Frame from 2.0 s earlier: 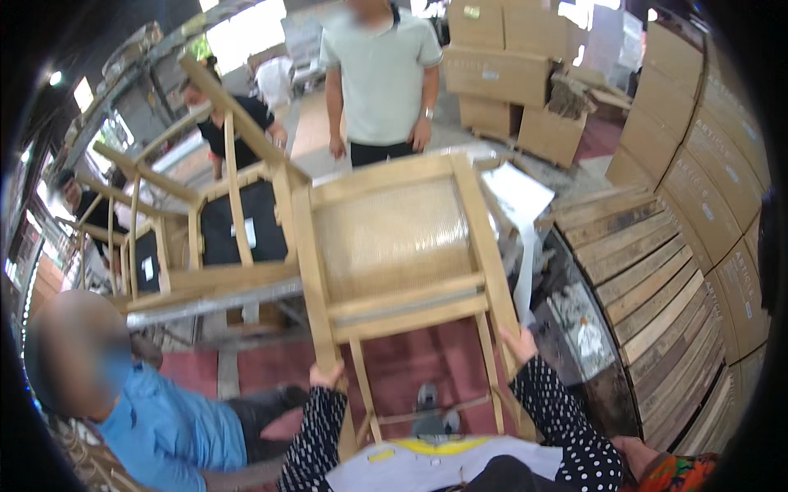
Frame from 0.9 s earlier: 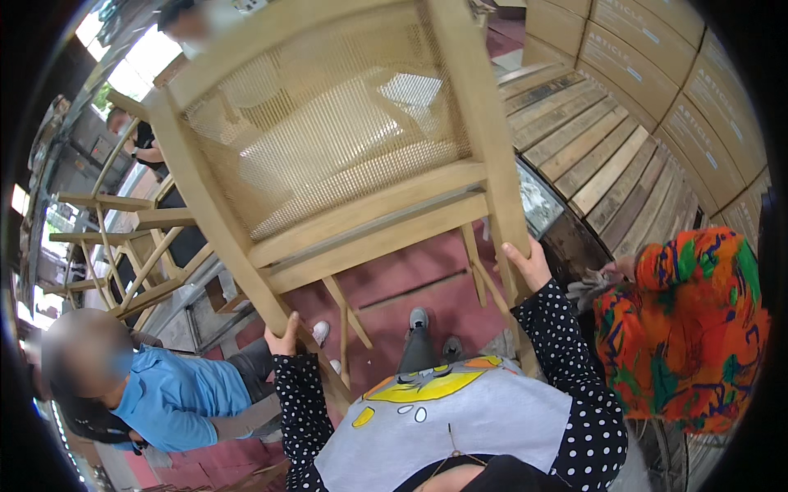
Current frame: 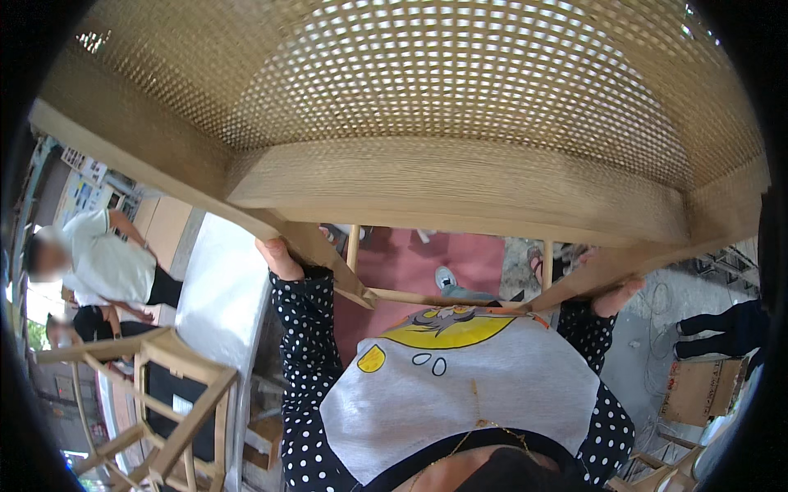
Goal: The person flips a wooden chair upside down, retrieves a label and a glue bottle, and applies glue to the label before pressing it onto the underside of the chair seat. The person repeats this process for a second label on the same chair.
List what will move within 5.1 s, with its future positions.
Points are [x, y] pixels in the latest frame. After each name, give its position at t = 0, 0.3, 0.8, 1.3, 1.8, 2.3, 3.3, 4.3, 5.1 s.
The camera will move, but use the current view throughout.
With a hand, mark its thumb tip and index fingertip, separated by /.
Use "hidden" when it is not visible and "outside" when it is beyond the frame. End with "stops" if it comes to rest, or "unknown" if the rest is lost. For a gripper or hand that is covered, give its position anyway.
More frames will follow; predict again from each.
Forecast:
wooden chair with cane back: [449, 184] [448, 95] [411, 17] [415, 4] outside [267, 198] stops
left hand: [260, 246]/[278, 206] [306, 134]/[322, 115] [319, 90]/[315, 95] [349, 31]/[335, 40] [402, 255]/[388, 255] [384, 325]/[381, 327] unknown
right hand: [637, 290]/[619, 242] [609, 190]/[587, 165] [520, 62]/[516, 69] [486, 46]/[493, 50] [445, 56]/[453, 53] [397, 178]/[399, 169] [181, 462]/[158, 466] [175, 471]/[187, 472] [172, 476]/[179, 478]

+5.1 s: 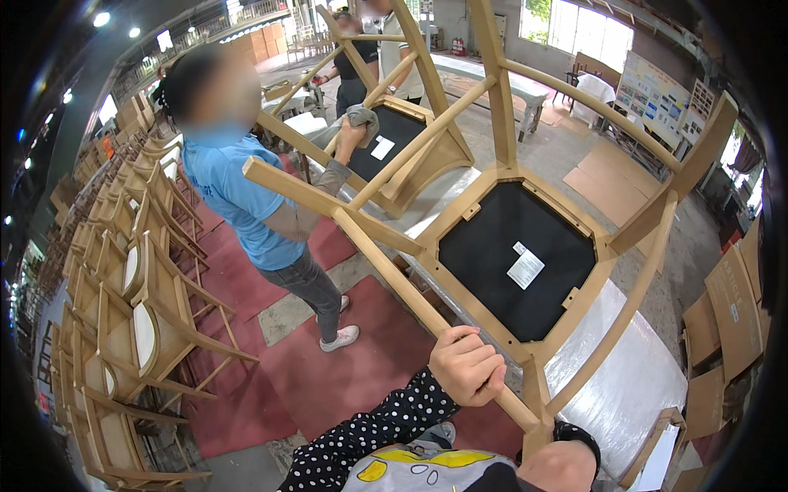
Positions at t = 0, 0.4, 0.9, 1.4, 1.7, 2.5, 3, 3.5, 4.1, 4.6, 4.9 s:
wooden chair with black seat underside: [515, 258] [512, 257] [511, 256] [519, 256] [519, 257] [532, 272] [593, 335] [580, 301] [578, 297] stops
long strip of label backing paper: outside outside outside outside outside outside outside outside outside [565, 440] [568, 424]
tiny white sticker: [520, 248] [515, 246] [514, 245] [523, 246] [524, 245] [535, 264] [599, 330] [583, 288] stops
left hand: [501, 364]/[494, 365] [503, 365]/[497, 366] [503, 366]/[495, 366] [500, 364]/[491, 370] [453, 363]/[462, 336] [374, 259]/[360, 250] [389, 334]/[365, 310] [457, 283]/[443, 257] [446, 305]/[419, 281] [523, 416]/[502, 406] [560, 419]/[547, 420]
right hand: outside outside outside outside outside/[535, 457] [570, 424]/[585, 418] outside [600, 462]/[614, 447] [598, 450]/[609, 448] [573, 443]/[575, 444] [566, 446]/[571, 441]

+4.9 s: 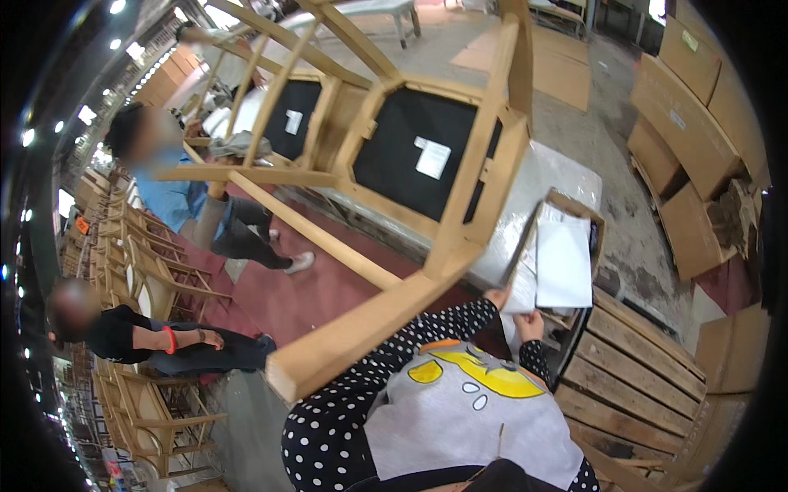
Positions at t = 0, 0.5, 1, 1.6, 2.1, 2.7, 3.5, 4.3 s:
long strip of label backing paper: [520, 295] [519, 309] [515, 321] [527, 303] [527, 283] [527, 269] [517, 296] [504, 311]
narrow white label: hidden hidden hidden hidden [541, 296] [483, 307] [471, 322] [468, 293]
white label sheet: [563, 261] [563, 261] [563, 261] [563, 261] [563, 261] [563, 261] [568, 253] [553, 239]
left hand: [506, 290]/[498, 296] [510, 309]/[509, 298] [511, 302]/[514, 296] [522, 298]/[523, 292] [516, 303]/[508, 293] [508, 291]/[503, 277] [488, 306]/[486, 296] [524, 255]/[510, 256]
right hand: [512, 315]/[520, 311] [523, 304]/[528, 294] [518, 294]/[524, 293] [533, 287]/[535, 287] [534, 289]/[533, 286] [501, 298]/[495, 282] [593, 280]/[612, 269] [524, 270]/[524, 265]

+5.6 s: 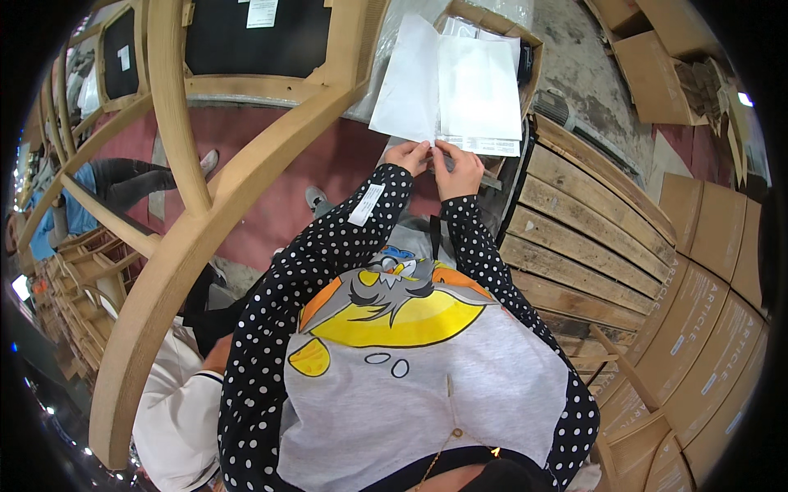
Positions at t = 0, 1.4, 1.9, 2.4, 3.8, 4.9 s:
narrow white label: [366, 204] [372, 195] [351, 195] hidden [214, 312] [72, 230]
white label sheet: [425, 86] [412, 94] [417, 89] [466, 115] [545, 150] [545, 150]
large printed white label: hidden [516, 108] [414, 185] [380, 177] [238, 286] [86, 195]
small glue bottle: hidden hidden hidden hidden [402, 235] [380, 44]
left hand: [427, 142]/[428, 147] [412, 134]/[409, 139] [391, 130]/[398, 143] [383, 114]/[386, 132] [225, 245]/[232, 246] [94, 85]/[107, 40]
right hand: [433, 151]/[438, 144] [533, 124]/[530, 123] [402, 224]/[409, 203] [399, 173]/[413, 143] [393, 228]/[406, 222] unknown

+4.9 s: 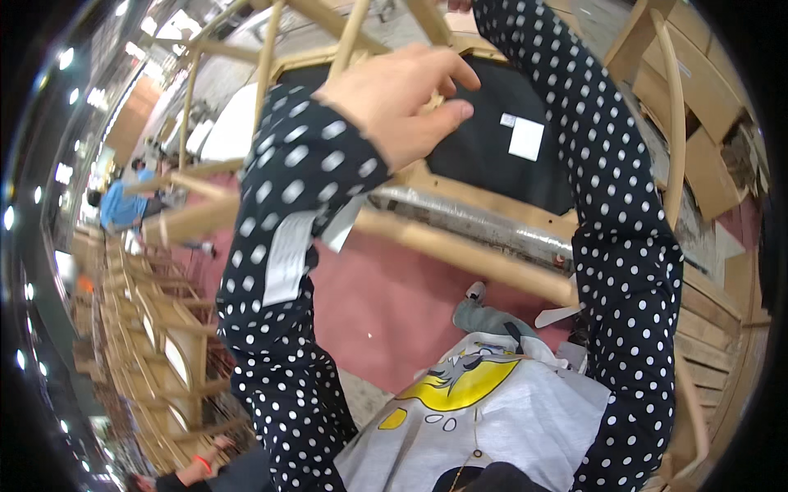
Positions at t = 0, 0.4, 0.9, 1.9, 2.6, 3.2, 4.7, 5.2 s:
narrow white label: [288, 257] [394, 190] [445, 161] [447, 173] [436, 149] [404, 137] [420, 173] [423, 176]
large printed white label: [342, 223] [451, 144] [456, 154] [467, 175] [453, 160] [440, 146] [453, 173] [452, 173]
small glue bottle: [545, 167] [527, 53] [533, 87] [536, 110] [520, 122] [518, 165] [551, 145] [552, 145]
tiny white sticker: [507, 121] [507, 121] [507, 121] [508, 117] [499, 109] [485, 111] [498, 129] [498, 126]
left hand: [456, 107]/[465, 78] [477, 130]/[488, 112] [498, 131]/[504, 122] [494, 134]/[503, 122] [496, 114]/[496, 116] [478, 116]/[476, 117] [495, 146]/[494, 147] [496, 146]/[492, 144]
right hand: outside [514, 65]/[520, 60] [520, 97]/[527, 93] [523, 117]/[532, 114] [519, 133]/[527, 116] [512, 171]/[522, 162] [548, 145]/[551, 137] [548, 142]/[551, 136]

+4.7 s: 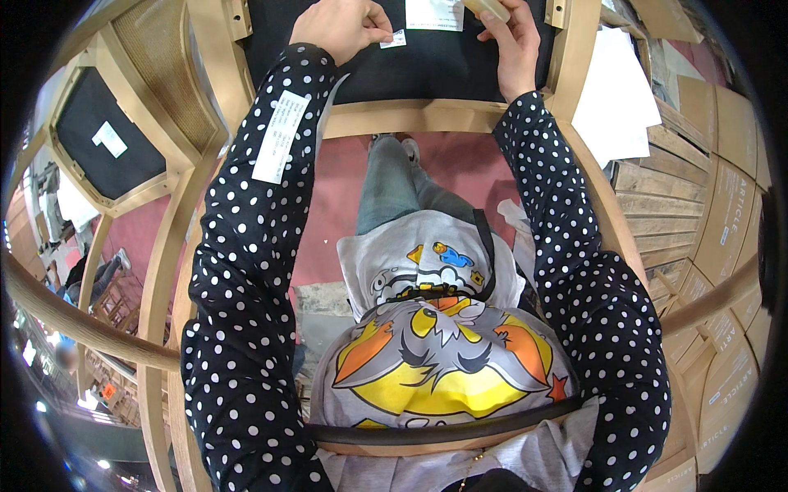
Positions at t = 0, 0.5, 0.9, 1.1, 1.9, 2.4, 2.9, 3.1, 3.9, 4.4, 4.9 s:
narrow white label: [281, 137] [287, 137] [277, 137] [300, 145] [219, 122] [238, 87] [139, 132] [150, 141] [156, 135] [214, 114] [234, 128]
large printed white label: [329, 105] [328, 104] [328, 104] [321, 100] [268, 71] [322, 17] outside outside outside outside outside
small glue bottle: [488, 7] [491, 9] [487, 6] [487, 3] [335, 69] outside outside outside outside outside outside
left hand: [383, 30]/[381, 31] [385, 29]/[376, 27] [390, 28]/[350, 5] [394, 29]/[357, 3] outside outside unknown
right hand: [482, 9]/outside [484, 7]/outside [487, 10]/outside [492, 11]/outside [348, 102]/[313, 49] [452, 36]/outside unknown

